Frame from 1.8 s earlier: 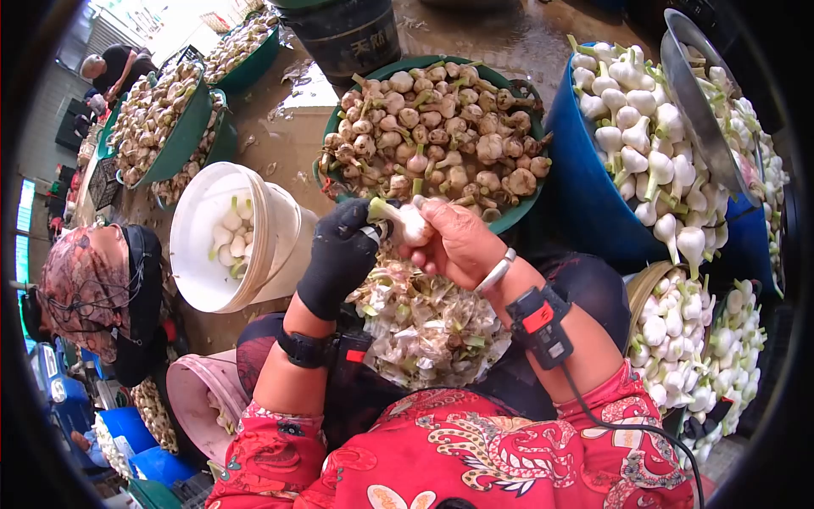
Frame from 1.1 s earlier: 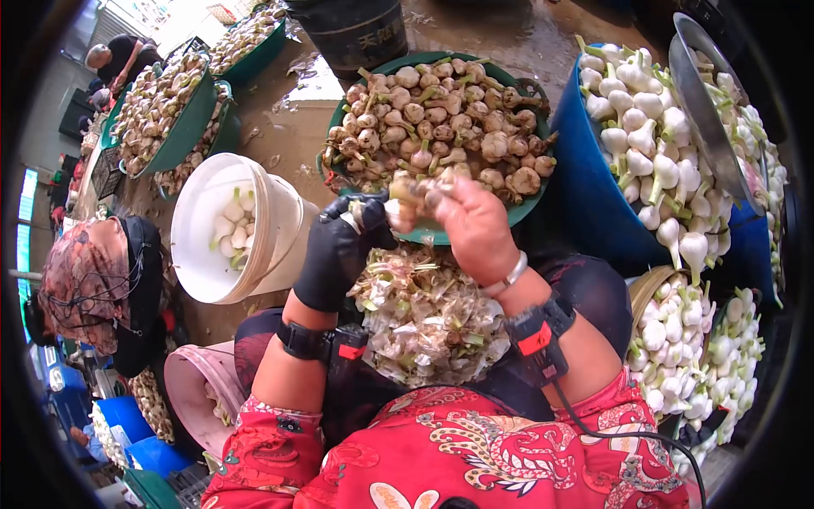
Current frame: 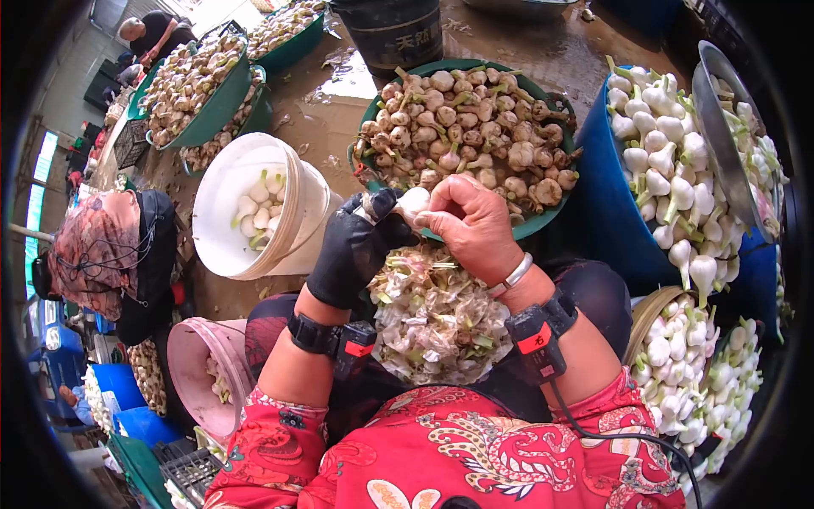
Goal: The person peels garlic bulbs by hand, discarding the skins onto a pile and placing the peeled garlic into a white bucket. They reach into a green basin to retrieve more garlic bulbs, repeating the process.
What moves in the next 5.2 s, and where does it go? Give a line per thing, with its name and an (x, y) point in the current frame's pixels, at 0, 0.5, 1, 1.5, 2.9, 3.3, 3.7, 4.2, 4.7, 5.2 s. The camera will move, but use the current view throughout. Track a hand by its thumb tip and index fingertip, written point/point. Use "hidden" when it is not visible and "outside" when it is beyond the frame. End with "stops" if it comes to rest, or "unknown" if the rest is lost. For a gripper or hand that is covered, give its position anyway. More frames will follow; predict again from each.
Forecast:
small garlic bulb with green stem: (413, 205) (172, 254) hidden hidden hidden hidden hidden hidden hidden hidden
garlic bulb with green stem: hidden (450, 209) (450, 209) (478, 208) (450, 202) (452, 245) (449, 206) (412, 189) (423, 204) (432, 201)
left hand: (383, 198)/(402, 200) (153, 268)/(158, 254) (455, 211)/(462, 198) (471, 203)/(475, 197) (431, 203)/(440, 196) (423, 225)/(438, 212) (425, 207)/(431, 188) (401, 190)/(412, 178) (392, 192)/(406, 186) (410, 179)/(417, 181)
right hand: (428, 218)/(437, 210) (474, 192)/(475, 202) (575, 146)/(566, 135) (556, 163)/(551, 143) (451, 209)/(470, 165) (467, 212)/(444, 228) (438, 223)/(472, 158) (451, 228)/(451, 224) (434, 217)/(450, 184) (462, 204)/(462, 198)

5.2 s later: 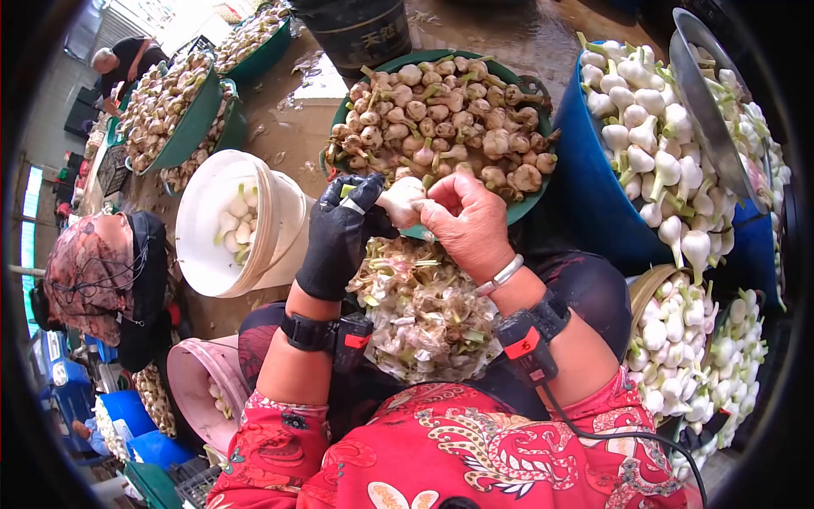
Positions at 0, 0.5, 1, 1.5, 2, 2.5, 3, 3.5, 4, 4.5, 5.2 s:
garlic bulb with green stem: (403, 201) (413, 184) (416, 194) (287, 190) hidden hidden hidden hidden hidden hidden hidden
garlic bulb with long green stem: hidden hidden hidden hidden hidden (435, 198) (424, 198) (430, 220) (418, 242) (390, 209) hidden
left hand: (369, 184)/(378, 185) (387, 183)/(402, 176) (396, 201)/(397, 192) (253, 219)/(259, 191) (460, 210)/(466, 193) (418, 183)/(419, 190) (386, 197)/(399, 191) (391, 212)/(399, 200) (384, 221)/(386, 195) (367, 194)/(374, 174) (247, 187)/(245, 167)
right hand: (427, 204)/(427, 198) (433, 203)/(441, 192) (445, 200)/(448, 205) (451, 232)/(452, 234) (503, 175)/(494, 158) (457, 197)/(468, 163) (411, 221)/(429, 165) (444, 194)/(433, 183) (429, 208)/(402, 238) (437, 207)/(430, 203) (496, 147)/(490, 155)

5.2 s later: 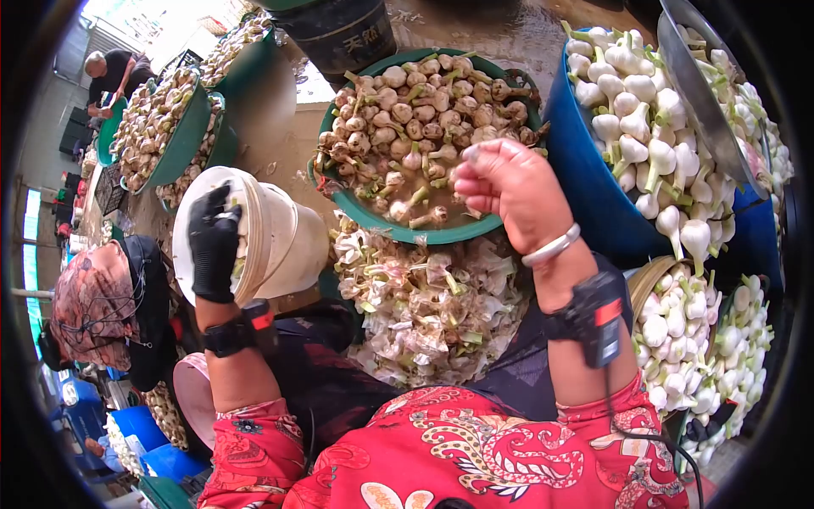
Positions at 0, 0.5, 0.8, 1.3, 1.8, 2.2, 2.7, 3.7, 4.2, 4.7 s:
garlic bulb with thin green stem: (399, 210) (439, 210) (439, 194) (398, 208) (401, 213) (401, 242) (397, 201) (374, 250) (354, 236) (309, 210)
left hand: (233, 206)/(229, 187) (421, 222)/(422, 214) (400, 209)/(412, 200) (381, 213)/(388, 199) (382, 216)/(389, 208) (374, 236)/(381, 222) (372, 216)/(379, 194) (369, 235)/(377, 220) (367, 234)/(375, 197) (328, 212)/(339, 190)
right hand: (474, 151)/(469, 159) (500, 123)/(490, 127) (449, 213)/(433, 160) (400, 227)/(403, 185) (406, 210)/(402, 190) (413, 217)/(392, 235) (399, 230)/(406, 174) (415, 217)/(390, 234) (398, 223)/(378, 210) (393, 299)/(397, 294)

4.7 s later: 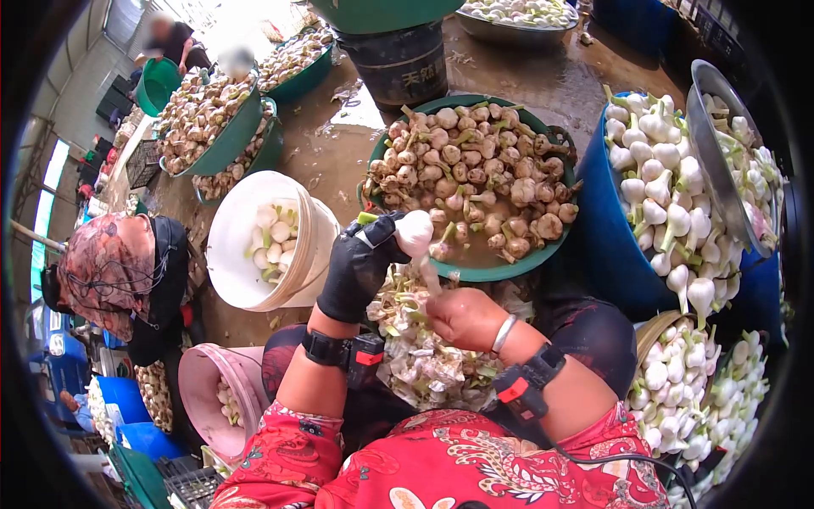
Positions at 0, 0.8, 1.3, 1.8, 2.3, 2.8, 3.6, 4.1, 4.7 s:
garlic bulb with thick green stem: hidden hidden (460, 235) (458, 244) (455, 243) (455, 247) (447, 270) (409, 235) (296, 210)
left hand: (396, 236)/(409, 218) (458, 236)/(446, 219) (445, 222)/(446, 224) (420, 233)/(432, 230) (425, 237)/(433, 228) (427, 239)/(434, 229) (429, 255)/(438, 228) (385, 233)/(393, 220) (277, 209)/(277, 193)
right hand: (433, 323)/(437, 319) (538, 190)/(528, 183) (475, 238)/(488, 203) (448, 266)/(457, 216) (445, 268)/(456, 214) (454, 251)/(458, 213) (461, 250)/(437, 245) (439, 297)/(433, 288) (492, 228)/(483, 222)

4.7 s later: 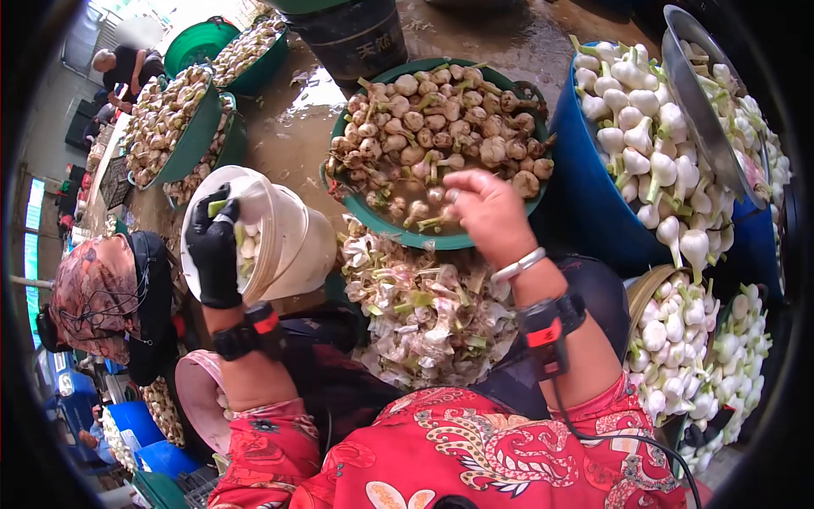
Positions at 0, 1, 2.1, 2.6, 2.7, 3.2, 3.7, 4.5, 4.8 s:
garlic bulb with green stem: hidden (428, 210) (429, 237) (425, 229) (421, 229) (388, 214) (311, 196) hidden hidden
garlic bulb with short stem: hidden hidden hidden hidden hidden hidden hidden (424, 211) (413, 227)
left hand: (230, 204)/(228, 188) (395, 218)/(406, 207) (393, 228)/(398, 210) (396, 228)/(401, 201) (393, 217)/(396, 186) (364, 214)/(370, 187) (281, 210)/(283, 189) (413, 216)/(413, 209) (384, 224)/(393, 209)
right hand: (454, 192)/(444, 187) (422, 239)/(414, 179) (430, 198)/(414, 229) (433, 195)/(410, 214) (427, 195)/(409, 208) (429, 301)/(429, 296) (450, 182)/(445, 183) (502, 141)/(492, 139) (407, 257)/(400, 199)

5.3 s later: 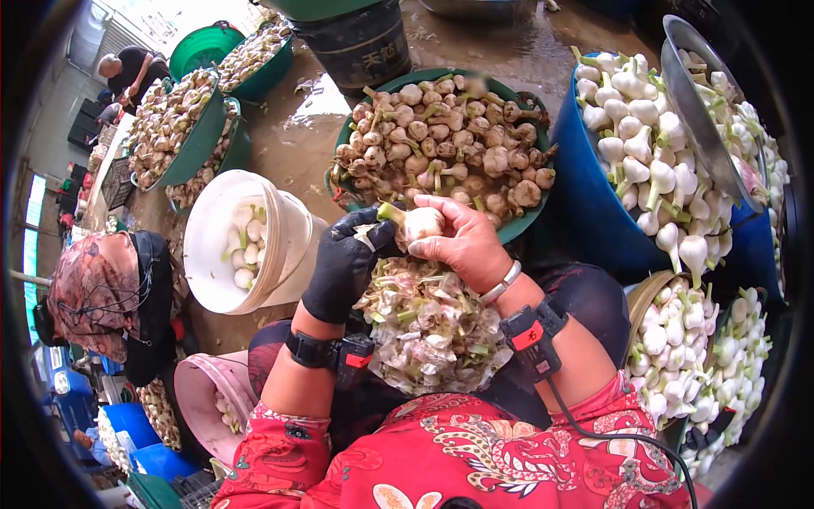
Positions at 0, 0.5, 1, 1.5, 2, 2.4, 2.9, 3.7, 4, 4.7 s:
garlic bulb with short stem: (420, 228) (412, 248) (418, 246) (371, 214) hidden hidden hidden hidden hidden hidden
small garlic bulb: (441, 230) (441, 230) (441, 230) (441, 230) (441, 230) (442, 218) (414, 223) (420, 251) (417, 255) (348, 198)
left hand: (388, 226)/(397, 215) (384, 237)/(391, 220) (392, 240)/(400, 224) (328, 209)/(355, 205) (420, 226)/(422, 209) (438, 219)/(436, 213) (390, 224)/(401, 212) (389, 240)/(403, 223) (386, 227)/(394, 202) (327, 218)/(334, 208)
right hand: (412, 248)/(414, 201) (423, 228)/(399, 244) (424, 226)/(409, 229) (418, 311)/(418, 307) (493, 163)/(483, 168) (493, 158)/(488, 159) (408, 248)/(407, 198) (425, 222)/(403, 248) (425, 228)/(405, 252) (442, 256)/(432, 255)

